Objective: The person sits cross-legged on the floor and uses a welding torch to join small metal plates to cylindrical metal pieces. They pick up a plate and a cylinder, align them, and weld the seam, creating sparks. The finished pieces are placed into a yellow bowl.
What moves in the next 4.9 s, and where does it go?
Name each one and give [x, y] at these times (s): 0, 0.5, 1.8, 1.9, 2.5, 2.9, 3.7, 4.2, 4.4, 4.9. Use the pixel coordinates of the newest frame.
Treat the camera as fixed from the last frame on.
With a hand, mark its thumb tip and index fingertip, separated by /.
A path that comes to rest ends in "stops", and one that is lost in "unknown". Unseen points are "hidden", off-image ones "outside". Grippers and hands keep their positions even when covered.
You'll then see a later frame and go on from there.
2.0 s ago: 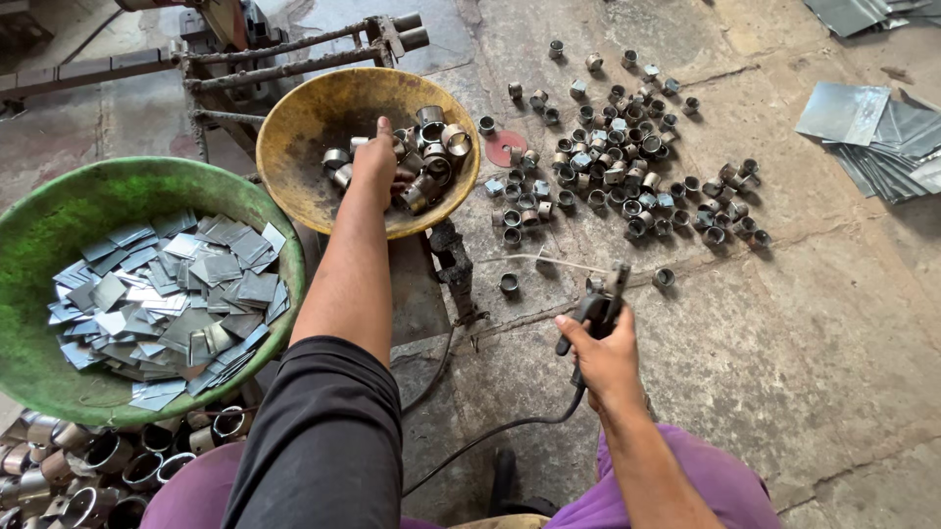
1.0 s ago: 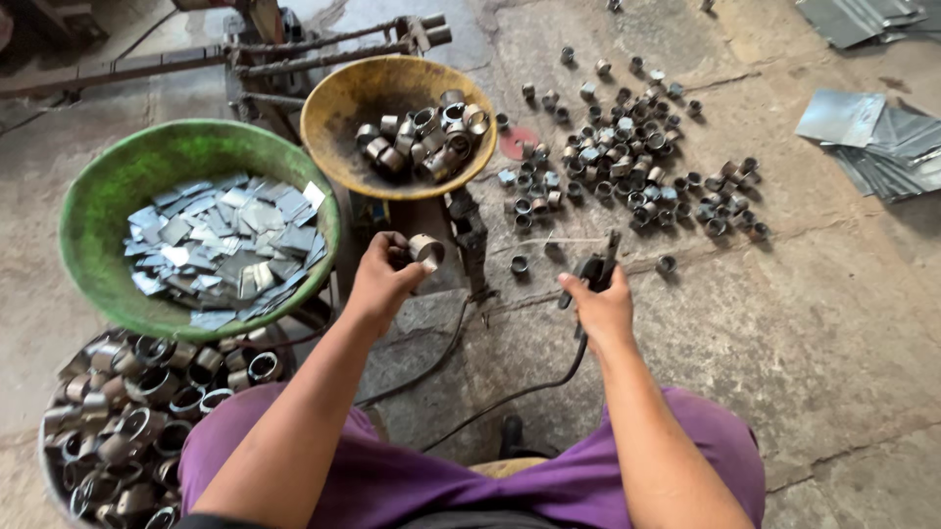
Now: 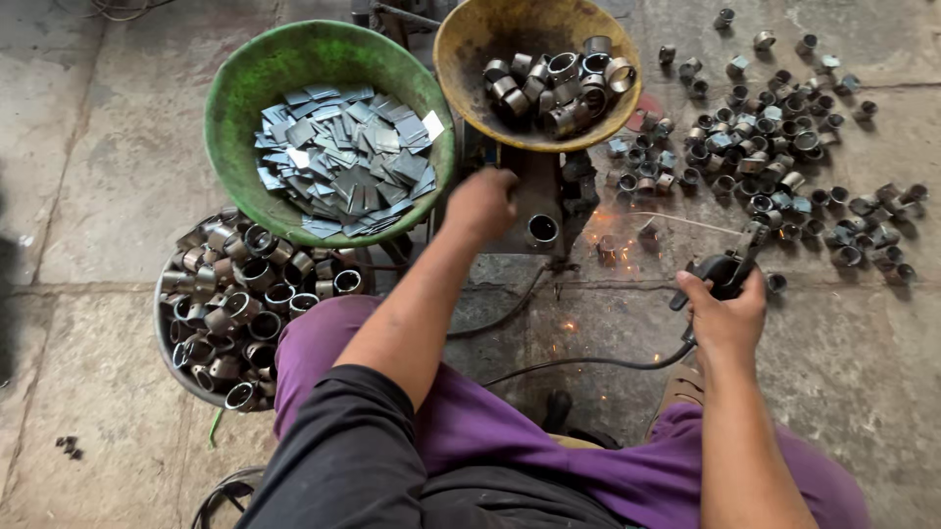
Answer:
black welding electrode holder with rod: [723, 275] [706, 264] [742, 299] [739, 309] [738, 335] [720, 361] [691, 356] [683, 356] stops
small square metal plate: hidden hidden [519, 217] [536, 224] [541, 237] stops
left hand: [512, 198]/[512, 183] [330, 208]/[365, 179] [508, 233]/[503, 220] [529, 243]/[522, 229] [533, 255]/[527, 236] [533, 255]/[525, 238] [529, 250]/[527, 245] [532, 260]/[527, 247] stops
right hand: [681, 275]/[716, 269] [663, 272]/[694, 264] [697, 294]/[737, 292] [694, 304]/[736, 299] [689, 335]/[734, 322] [667, 368]/[720, 331] [641, 370]/[691, 329] [635, 367]/[684, 323] stops

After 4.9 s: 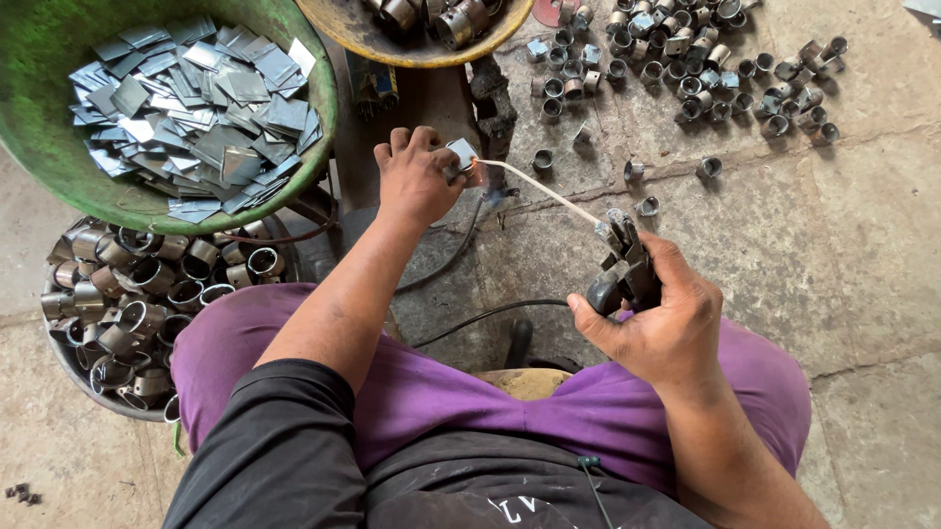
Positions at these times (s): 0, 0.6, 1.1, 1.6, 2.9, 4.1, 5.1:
black welding electrode holder with rod: [623, 272] [694, 240] [688, 266] [626, 291] [644, 277] [596, 285] [589, 286]
left hand: [461, 182]/[452, 165] [460, 185]/[452, 163] [458, 187]/[452, 164] [457, 187]/[452, 163] [448, 183]/[448, 164] [400, 103]/[391, 73] [403, 105]/[391, 75]
right hand: [574, 293]/[622, 231] [651, 239]/[683, 219] [627, 274]/[679, 253] [584, 315]/[619, 274] [588, 293]/[629, 268] [551, 310]/[587, 276] [548, 312]/[583, 284]

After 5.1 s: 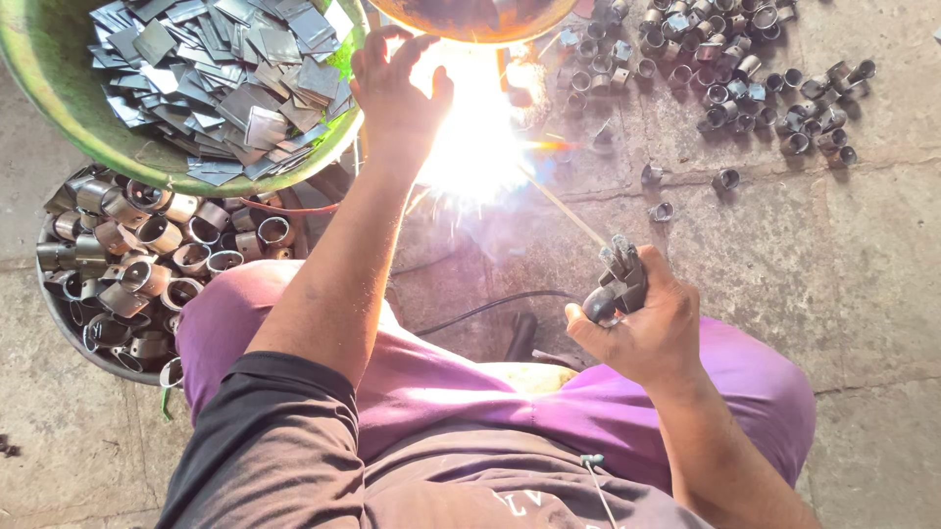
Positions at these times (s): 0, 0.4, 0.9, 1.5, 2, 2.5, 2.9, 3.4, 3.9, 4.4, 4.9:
black welding electrode holder with rod: [619, 285] [636, 290] [663, 285] [657, 283] [732, 276] [761, 275] [776, 285] [792, 284] [793, 263] [734, 248] [712, 242]
short steel cylinder: [493, 143] [493, 143] [493, 143] hidden hidden hidden [505, 128] hidden hidden hidden hidden
small square metal plate: [493, 139] [493, 139] [493, 139] [493, 139] [493, 139] [502, 144] [509, 123] hidden hidden hidden hidden
short steel cylinder: hidden hidden hidden hidden hidden hidden hidden hidden hidden [529, 98] [506, 144]
left hand: [441, 77]/[432, 43] [436, 76]/[430, 43] [439, 76]/[433, 45] [440, 80]/[436, 48] [478, 162]/[499, 80] [489, 165]/[516, 98] [515, 152]/[502, 78] outside outside [490, 94]/[492, 82] [491, 163]/[504, 153]
right hand: [574, 307]/[613, 282] [581, 300]/[619, 278] [613, 306]/[655, 280] [608, 309]/[649, 281] [673, 278]/[722, 264] [737, 253]/[777, 237] [779, 259]/[809, 246] [821, 258]/[840, 255] [799, 243]/[822, 236] [736, 221]/[764, 217] [704, 213]/[738, 207]

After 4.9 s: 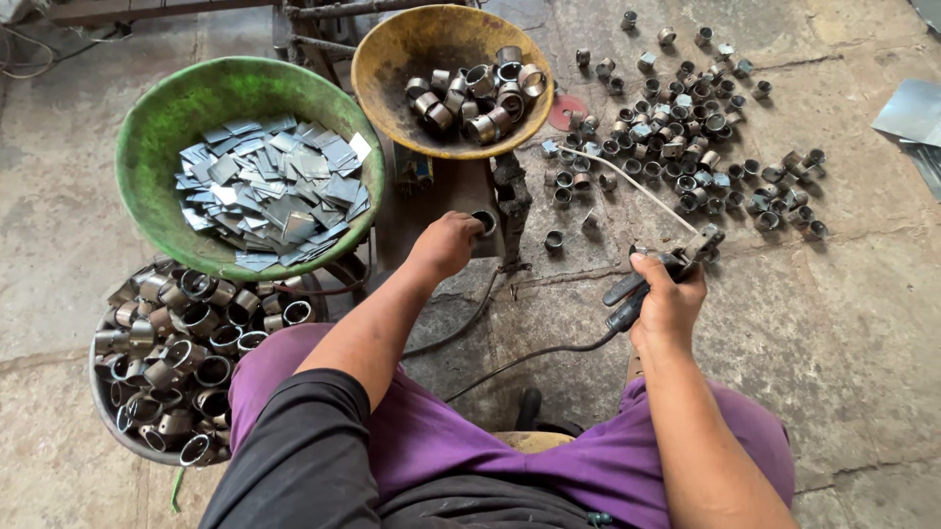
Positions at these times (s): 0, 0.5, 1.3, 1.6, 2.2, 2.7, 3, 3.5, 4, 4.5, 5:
black welding electrode holder with rod: [653, 282] [646, 275] [640, 288] [647, 296] [650, 301] [642, 310] [637, 314] [618, 323] stops
small square metal plate: hidden hidden [333, 159] [419, 172] [475, 227] stops
left hand: [472, 242]/[482, 234] [351, 174]/[343, 158] [341, 175]/[322, 173] [414, 190]/[403, 190] [473, 245]/[462, 234] [474, 243]/[464, 233] [475, 243]/[463, 235] [473, 242]/[463, 237] [467, 249]/[465, 236] stops
right hand: [640, 259]/[667, 252] [633, 255]/[660, 248] [623, 270]/[649, 261] [622, 286]/[652, 273] [604, 311]/[637, 289] [597, 321]/[633, 295] [592, 329]/[628, 296] [582, 346]/[609, 313] [578, 346]/[606, 305] stops

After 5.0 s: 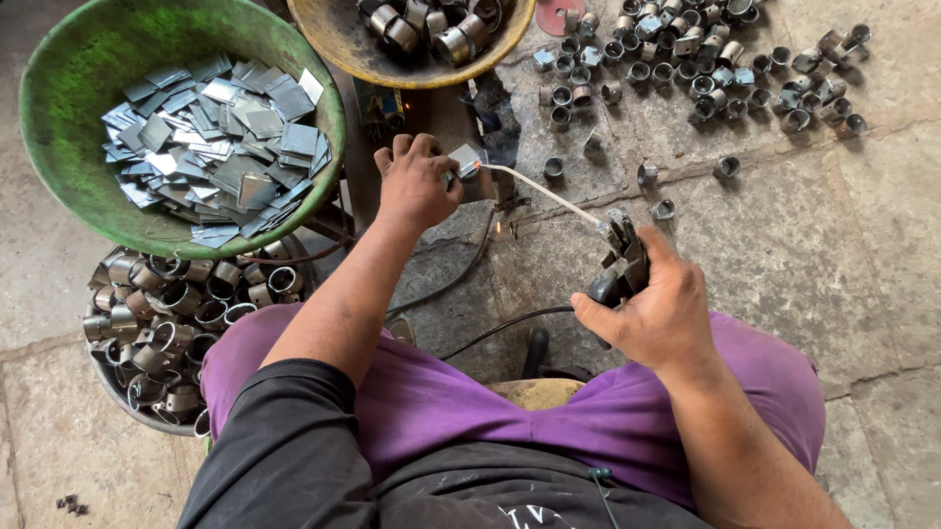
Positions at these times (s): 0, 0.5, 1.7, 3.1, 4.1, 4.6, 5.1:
black welding electrode holder with rod: [620, 267] [682, 244] [609, 300] [638, 237] [644, 234] [624, 236] [649, 238]
right hand: [577, 298]/[612, 249] [646, 234]/[671, 219] [573, 317]/[603, 294] [598, 247]/[635, 235] [608, 237]/[640, 220] [596, 250]/[627, 229] [618, 225]/[648, 212]

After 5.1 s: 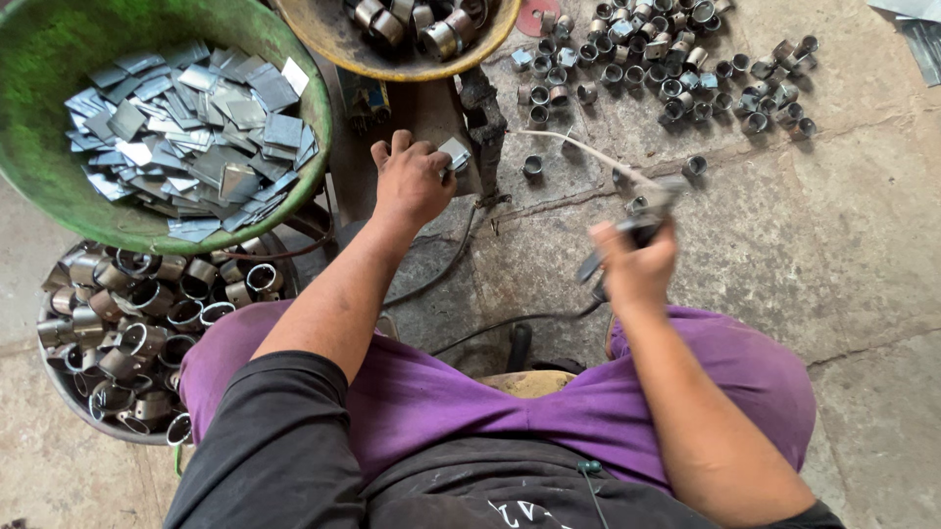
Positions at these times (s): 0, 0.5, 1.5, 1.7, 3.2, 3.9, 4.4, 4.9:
black welding electrode holder with rod: [632, 235] [635, 257] [622, 239] [629, 240] [610, 278] stops
left hand: [447, 176]/[444, 171] [449, 180]/[445, 169] [447, 177]/[443, 171] [447, 179]/[443, 169] [424, 147]/[425, 123] stops
right hand: [603, 223]/[631, 211] [631, 212]/[645, 216] [593, 234]/[617, 229] [607, 229]/[624, 227] [575, 292]/[602, 273] stops

